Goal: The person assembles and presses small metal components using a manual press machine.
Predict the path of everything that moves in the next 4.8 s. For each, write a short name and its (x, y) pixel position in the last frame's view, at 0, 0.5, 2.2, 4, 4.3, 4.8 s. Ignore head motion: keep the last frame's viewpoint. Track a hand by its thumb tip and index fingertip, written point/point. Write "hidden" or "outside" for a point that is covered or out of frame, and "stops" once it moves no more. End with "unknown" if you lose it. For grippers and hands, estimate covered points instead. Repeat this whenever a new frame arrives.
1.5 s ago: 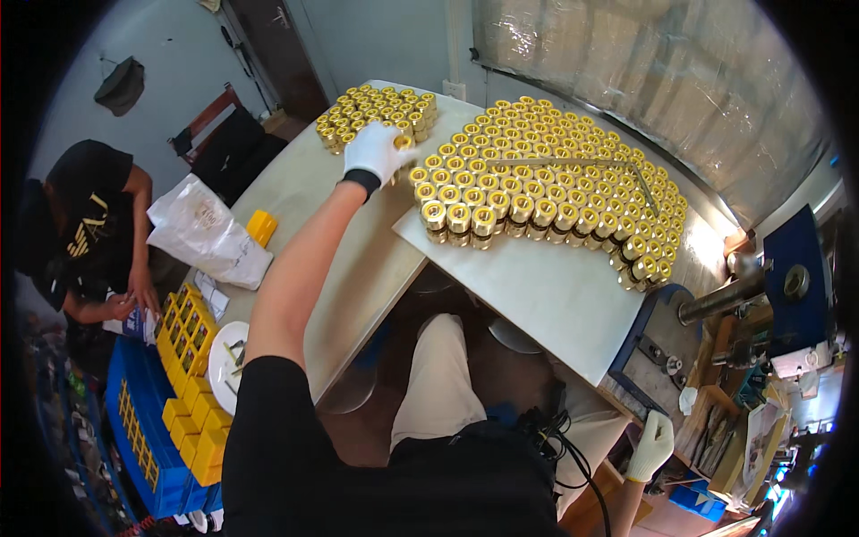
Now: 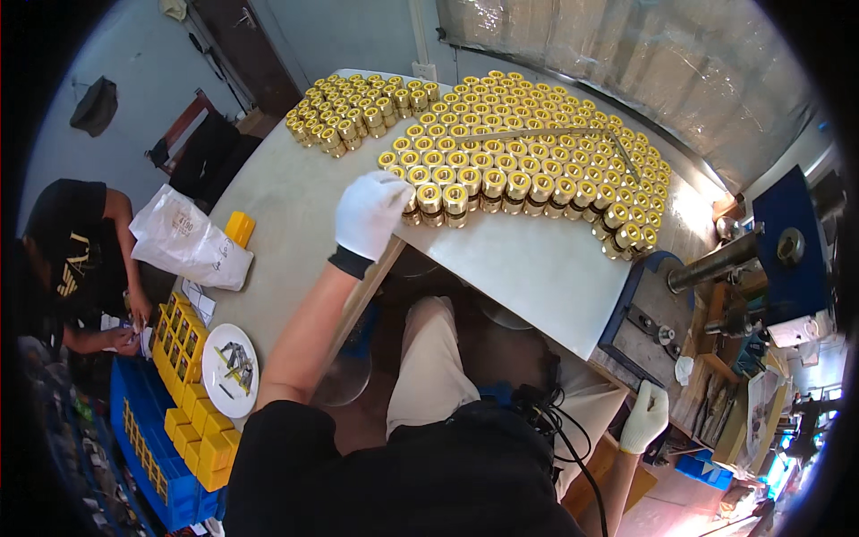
brass fitting: (407, 204) (398, 224) (679, 332) stops
brass fitting: (431, 204) (431, 204) (431, 204) (453, 197) (458, 182) (441, 235)
left hand: (410, 192)/(403, 189) (393, 229)/(379, 214) (559, 403)/(565, 389) (466, 211)/(451, 185) (472, 198)/(458, 175) (437, 235)/(429, 220)

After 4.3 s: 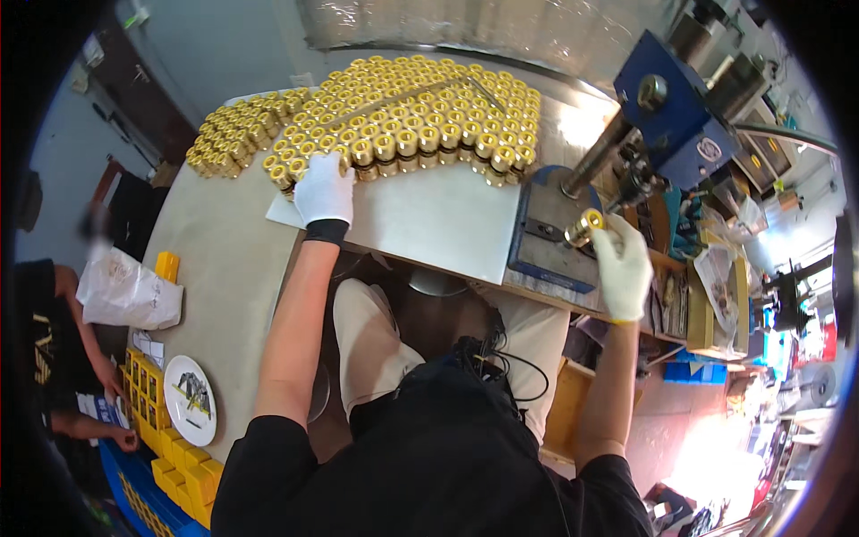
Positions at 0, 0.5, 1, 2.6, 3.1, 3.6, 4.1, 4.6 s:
brass fitting: (584, 228) (588, 227) (521, 235) (453, 223) stops
brass fitting: (338, 164) (332, 213) (374, 227) (584, 228) stops
metal press lever: (785, 134) (785, 134) (785, 134) hidden hidden (719, 228) (708, 229) (776, 131)
left hand: (353, 173)/(336, 158) (328, 214)/(318, 202) (356, 237)/(347, 222) (483, 296)/(479, 270) (504, 342)/(505, 330) (737, 387)/(741, 355) (643, 412)/(662, 367) (327, 181)/(302, 173)
right hand: (597, 233)/(614, 220) (583, 223)/(599, 221) (514, 240)/(531, 218) (734, 272)/(741, 256) (803, 276)/(810, 259) (692, 258)/(709, 235) (700, 268)/(708, 253) (821, 229)/(823, 200)

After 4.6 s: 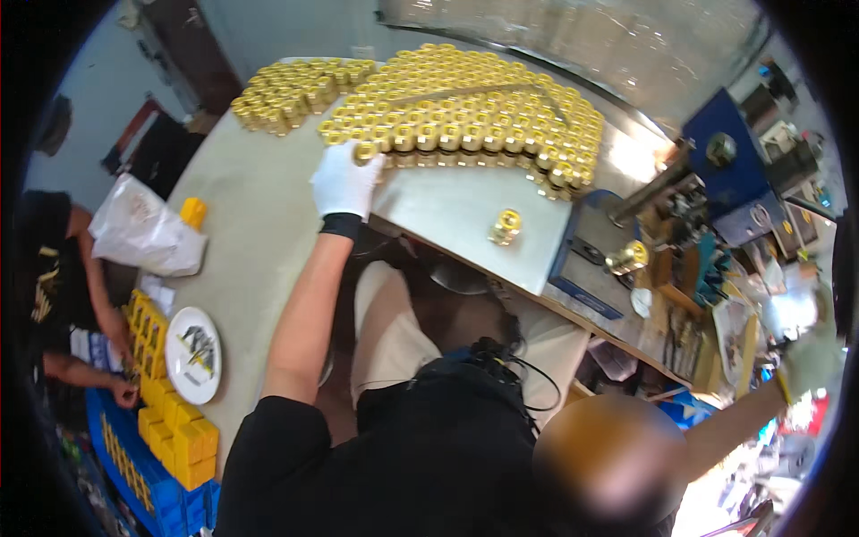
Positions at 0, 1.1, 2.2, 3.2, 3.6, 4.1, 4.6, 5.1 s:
brass fitting: (627, 258) (615, 263) (523, 229) stops
brass fitting: (365, 156) (411, 198) (588, 243) (616, 253) (616, 253) (616, 253) (616, 253) (617, 244)
metal press lever: (812, 208) (812, 208) (812, 208) (816, 238) (739, 277) (727, 273) (769, 244) (803, 216)
left hand: (378, 156)/(353, 144) (391, 206)/(384, 186) (589, 239)/(588, 220) (524, 338)/(526, 321) (711, 448)/(740, 411) (660, 441)/(686, 395) (337, 147)/(323, 137) (323, 130)/(314, 126)
right hand: (831, 301)/(838, 276) (615, 263)/(636, 253) (558, 335)/(564, 321) unknown

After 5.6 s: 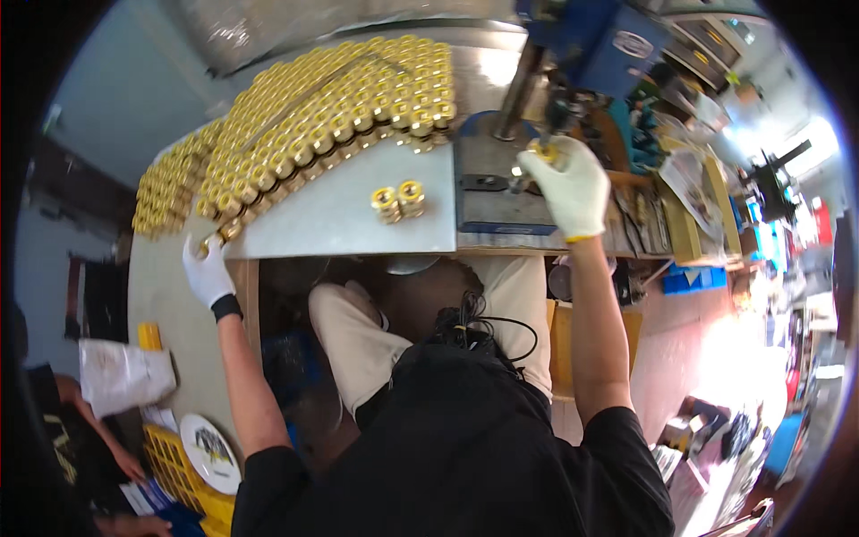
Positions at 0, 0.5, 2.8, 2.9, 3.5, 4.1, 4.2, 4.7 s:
brass fitting: (536, 162) (424, 232) (400, 219) stops
brass fitting: (219, 238) (244, 240) (523, 172) stops
brass fitting: hidden hidden hidden hidden hidden (251, 193) (251, 193) (270, 181)
metal press lever: (711, 16) (711, 16) (662, 124) (672, 123) (646, 141) (723, 14) stops
left hand: (210, 237)/(192, 236) (229, 251)/(223, 245) (718, 322)/(725, 277) (737, 318)/(740, 277) (654, 362)/(671, 313) (302, 211)/(294, 203) (284, 196)/(276, 189) (280, 180)/(268, 182)
right hand: (526, 157)/(549, 145) (412, 242)/(426, 220) (681, 180)/(692, 138) (677, 171)/(693, 130) (652, 191)/(668, 176) (674, 123)/(673, 102) (589, 156)/(598, 135) (528, 165)/(549, 158)

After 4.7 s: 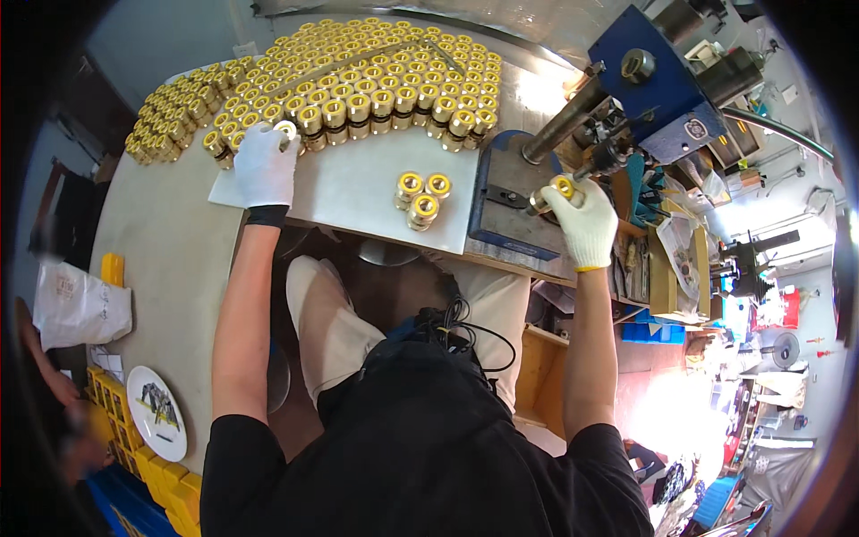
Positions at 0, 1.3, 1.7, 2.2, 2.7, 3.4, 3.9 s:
brass fitting: (553, 195) hidden hidden (452, 218) (365, 228) (215, 115) (213, 125)
brass fitting: (286, 136) (521, 190) (558, 187) (553, 196) stops
left hand: (295, 138)/(281, 137) (518, 185)/(510, 167) (563, 193)/(556, 161) (456, 237)/(450, 204) (383, 244)/(360, 227) (222, 115)/(211, 117) (216, 171)/(220, 157)
right hand: (550, 191)/(567, 189) (557, 267)/(557, 262) (562, 259)/(563, 256) (571, 259)/(569, 255) (571, 259)/(569, 257) (575, 260)/(576, 259) (576, 259)/(579, 258)

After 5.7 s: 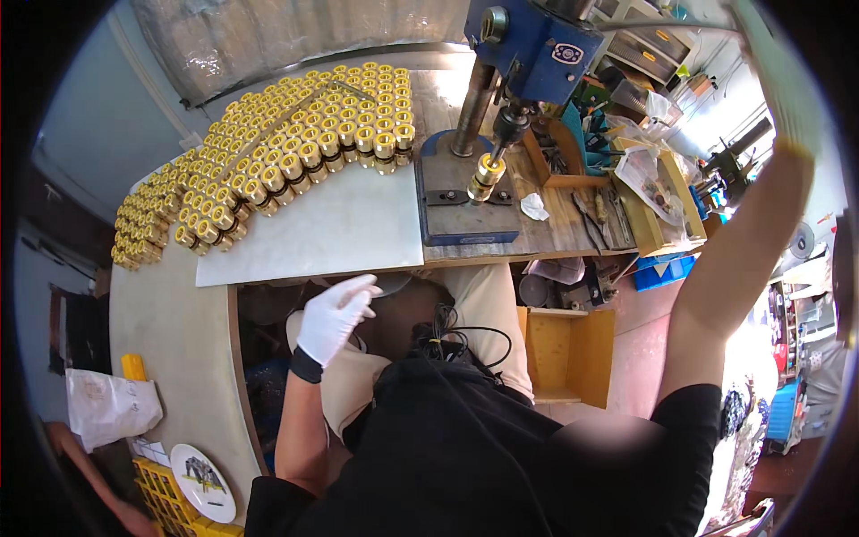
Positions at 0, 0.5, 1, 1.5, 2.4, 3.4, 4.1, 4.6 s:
brass fitting: (486, 177) (486, 177) (486, 177) (486, 177) (490, 180) (346, 224) stops
brass fitting: (228, 224) (228, 224) (233, 219) (237, 214) (251, 243) (459, 180) (483, 178) (483, 178)
metal press lever: (667, 26) (607, 130) (600, 132) (660, 13) (660, 13) (660, 13) (660, 13) (618, 137)
left hand: (363, 293)/(369, 279) (685, 301)/(691, 248) (596, 352)/(614, 295) (239, 211)/(223, 209) (241, 249)/(232, 245) (456, 180)/(441, 168) (424, 291)/(417, 266) (460, 291)/(458, 267)
right hand: (754, 47)/(758, 54) (608, 176)/(620, 141) (606, 185)/(611, 163) (713, 81)/(708, 73) (490, 172)/(513, 161) (454, 297)/(463, 273) (791, 124)/(783, 106) (631, 199)/(648, 166)

